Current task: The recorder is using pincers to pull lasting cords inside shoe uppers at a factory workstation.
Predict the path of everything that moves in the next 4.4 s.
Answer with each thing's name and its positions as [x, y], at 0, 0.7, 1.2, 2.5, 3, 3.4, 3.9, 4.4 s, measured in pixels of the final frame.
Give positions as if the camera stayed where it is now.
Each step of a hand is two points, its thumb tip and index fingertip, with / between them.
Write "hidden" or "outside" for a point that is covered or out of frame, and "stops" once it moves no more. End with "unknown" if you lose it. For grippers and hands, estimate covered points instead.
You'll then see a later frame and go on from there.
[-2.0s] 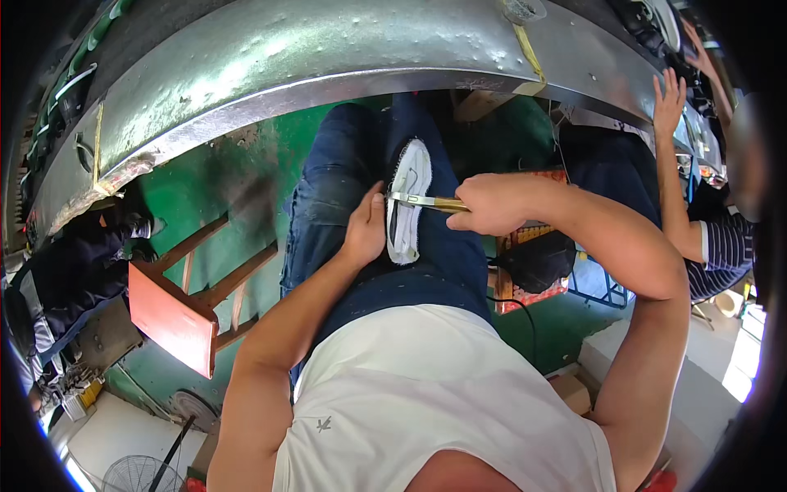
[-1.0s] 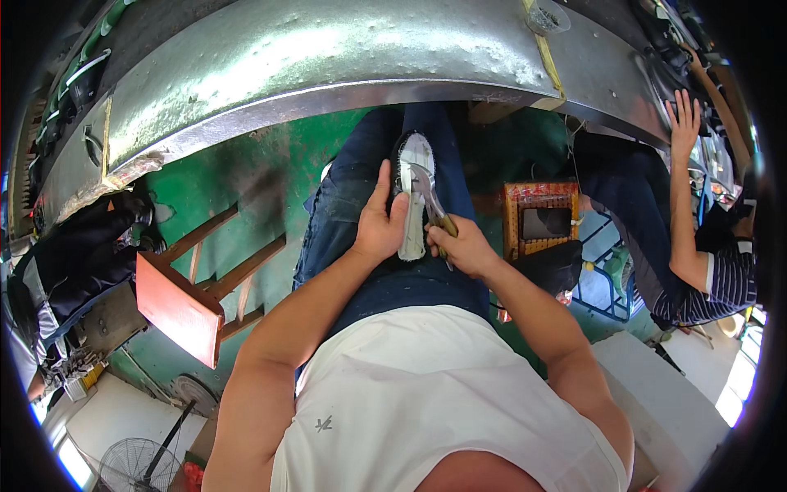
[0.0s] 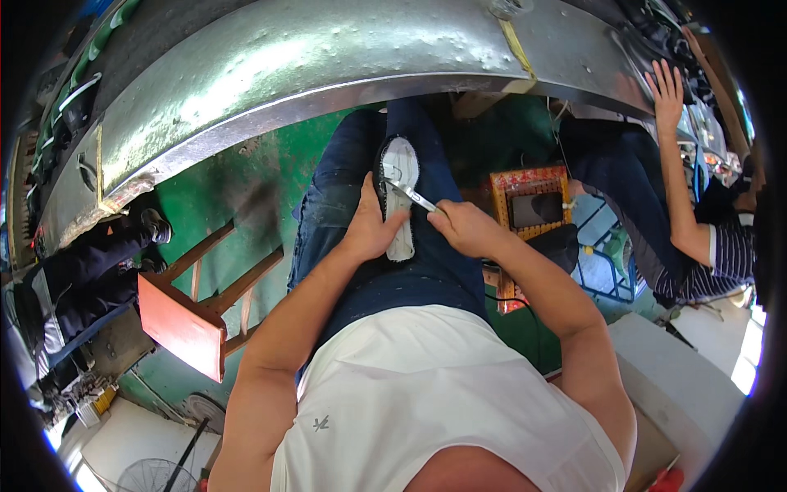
metal lasting pincers: [421, 200] [453, 205] [447, 199] [441, 184] [433, 186] [432, 193] [437, 199] [428, 187]
black ankle boot with white insole: [397, 197] [389, 190] [328, 77] outside stops
left hand: [400, 209]/[366, 170] [380, 171]/[377, 163] [289, 75]/[358, 59] outside outside outside outside unknown
right hand: [432, 211]/[441, 217] [460, 214]/[444, 229] [456, 209]/[442, 225] [449, 170]/[434, 196] [443, 177]/[429, 206] [444, 189]/[430, 217] [446, 180]/[430, 210] [441, 185]/[426, 215]

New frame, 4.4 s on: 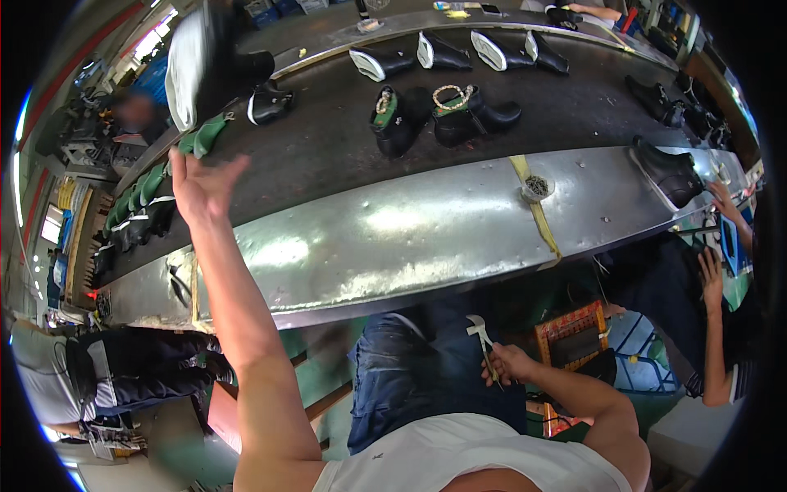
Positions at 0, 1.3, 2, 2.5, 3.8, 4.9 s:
metal lasting pincers: [484, 344] [469, 386] [457, 378] [445, 354] [479, 387] [479, 352]
black ankle boot with white insole: [209, 64] [437, 388] [425, 392] [426, 388] [465, 369] [458, 369]
left hand: [178, 142]/[193, 133] [425, 355]/[421, 328] [418, 361]/[413, 337] [423, 360]/[417, 332] [461, 391]/[433, 362] [440, 368]/[430, 348]
right hand: [495, 343]/[483, 366] [480, 412]/[474, 401] [462, 395]/[463, 383] [453, 384]/[460, 374] [503, 402]/[497, 378] [499, 360]/[495, 345]

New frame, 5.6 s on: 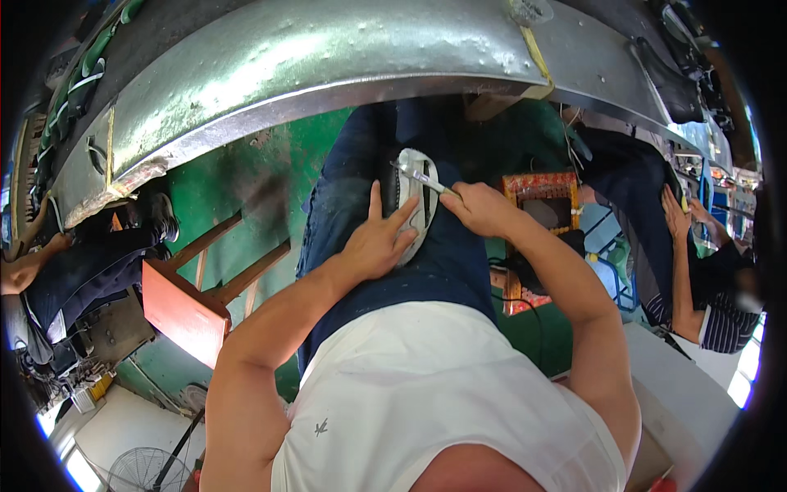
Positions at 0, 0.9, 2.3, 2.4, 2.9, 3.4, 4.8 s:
metal lasting pincers: [427, 181] [483, 204] [429, 217] [426, 219] [442, 188] [444, 155] hidden
black ankle boot with white insole: [413, 203] [390, 206] [411, 204] [412, 198] [417, 196] [417, 199] [418, 155]
left hand: [407, 231]/[405, 195] [423, 157]/[414, 133] [383, 194]/[392, 181] [402, 197]/[388, 175] [408, 197]/[389, 161] [411, 197]/[420, 168] [343, 125]/[399, 114]
right hand: [442, 198]/[460, 203] [475, 237]/[473, 229] [439, 243]/[450, 240] [429, 245]/[440, 244] [444, 219]/[451, 225] [450, 170]/[448, 187] [475, 211]/[463, 216]

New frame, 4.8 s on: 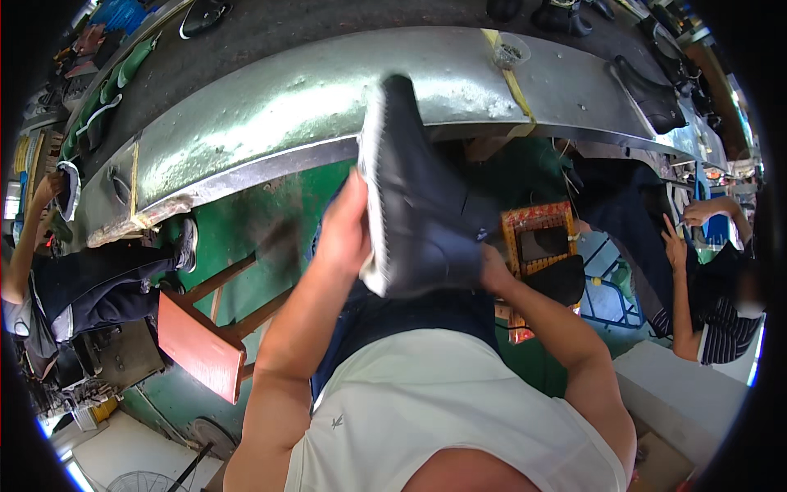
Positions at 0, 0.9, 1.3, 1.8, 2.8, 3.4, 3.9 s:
metal lasting pincers: hidden [452, 226] [453, 207] [449, 215] [440, 230] [461, 230] [446, 222]
black ankle boot with white insole: [416, 197] outside outside outside outside hidden hidden
black ankle boot with white insole: hidden outside outside outside outside [405, 248] [395, 242]
left hand: [352, 173]/[398, 161] outside outside outside [237, 51]/[299, 5] [428, 234]/[417, 190] [403, 204]/[403, 185]
right hand: [473, 245]/[464, 251] [460, 234]/[452, 253] [462, 208]/[453, 230] [454, 206]/[448, 217] [449, 229]/[441, 251] [466, 233]/[453, 248] [444, 256]/[447, 246]

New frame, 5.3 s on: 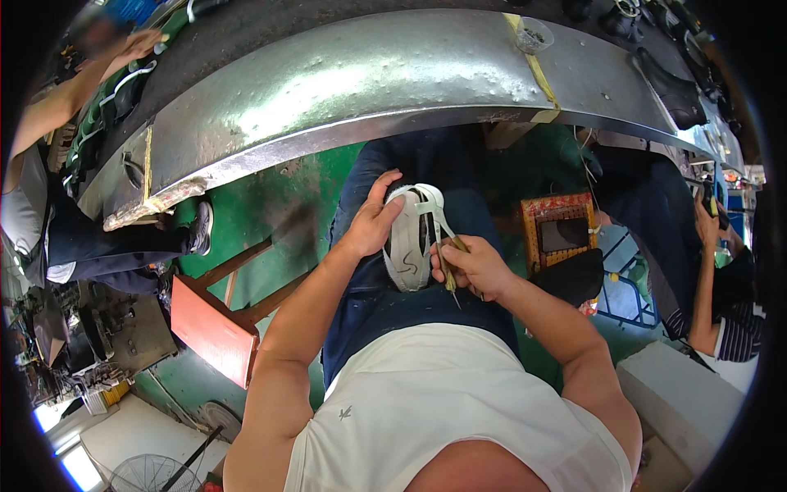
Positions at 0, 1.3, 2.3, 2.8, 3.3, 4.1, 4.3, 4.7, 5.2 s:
metal lasting pincers: [444, 234] [443, 226] [450, 252] [446, 237] [444, 242] [457, 190] [447, 203] [479, 222] [487, 238]
black ankle boot with white insole: [411, 237] [415, 238] [424, 233] [435, 238] [429, 229] [434, 230] [430, 231] [430, 225] [427, 235]
left hand: [401, 201]/[401, 177] [417, 200]/[421, 180] [413, 261]/[402, 215] [413, 252]/[405, 219] [394, 212]/[402, 212] [429, 242]/[430, 207] [422, 249]/[410, 217] [413, 259]/[397, 214] [417, 183]/[428, 199]
right hand: [440, 254]/[431, 257] [455, 254]/[464, 251] [473, 277]/[467, 250] [477, 261]/[483, 248] [463, 263]/[463, 250] [466, 218]/[475, 222] [458, 221]/[468, 224] [483, 242]/[484, 253] [494, 266]/[491, 264]

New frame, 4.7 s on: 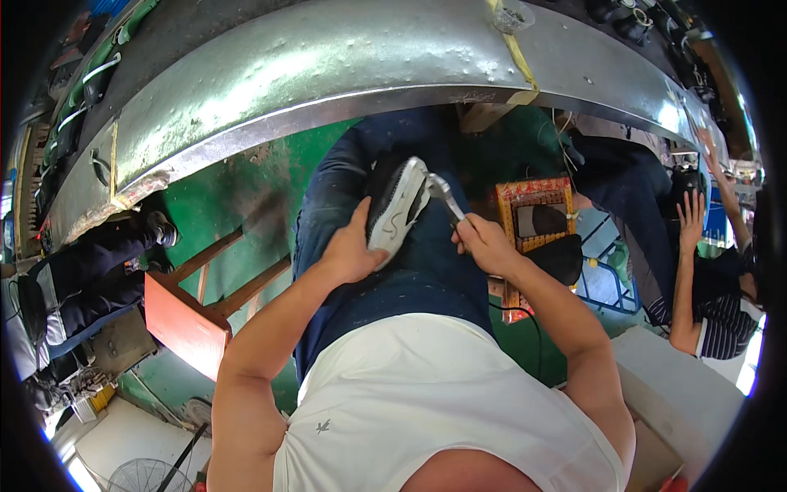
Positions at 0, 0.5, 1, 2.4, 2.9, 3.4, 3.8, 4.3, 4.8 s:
metal lasting pincers: [451, 205] [460, 222] [432, 216] [441, 220] [441, 202] [453, 180] [431, 207] [444, 212] [458, 209]
black ankle boot with white insole: [397, 209] [395, 220] [407, 215] [410, 215] [413, 204] [416, 204] [412, 207] [410, 203] [371, 116]
left hand: [382, 245]/[364, 198] [385, 165]/[397, 182] [383, 196]/[397, 198] [412, 231]/[390, 191] [410, 214]/[385, 174] [415, 209]/[412, 172] [410, 217]/[375, 181] [415, 210]/[387, 174] [296, 95]/[369, 88]
right hand: [455, 226]/[457, 238] [468, 251]/[465, 249] [450, 246]/[444, 229] [463, 230]/[458, 215] [449, 226]/[456, 230] [459, 192]/[459, 212] [441, 219]/[451, 224] [449, 231]/[451, 241] [465, 214]/[452, 230]

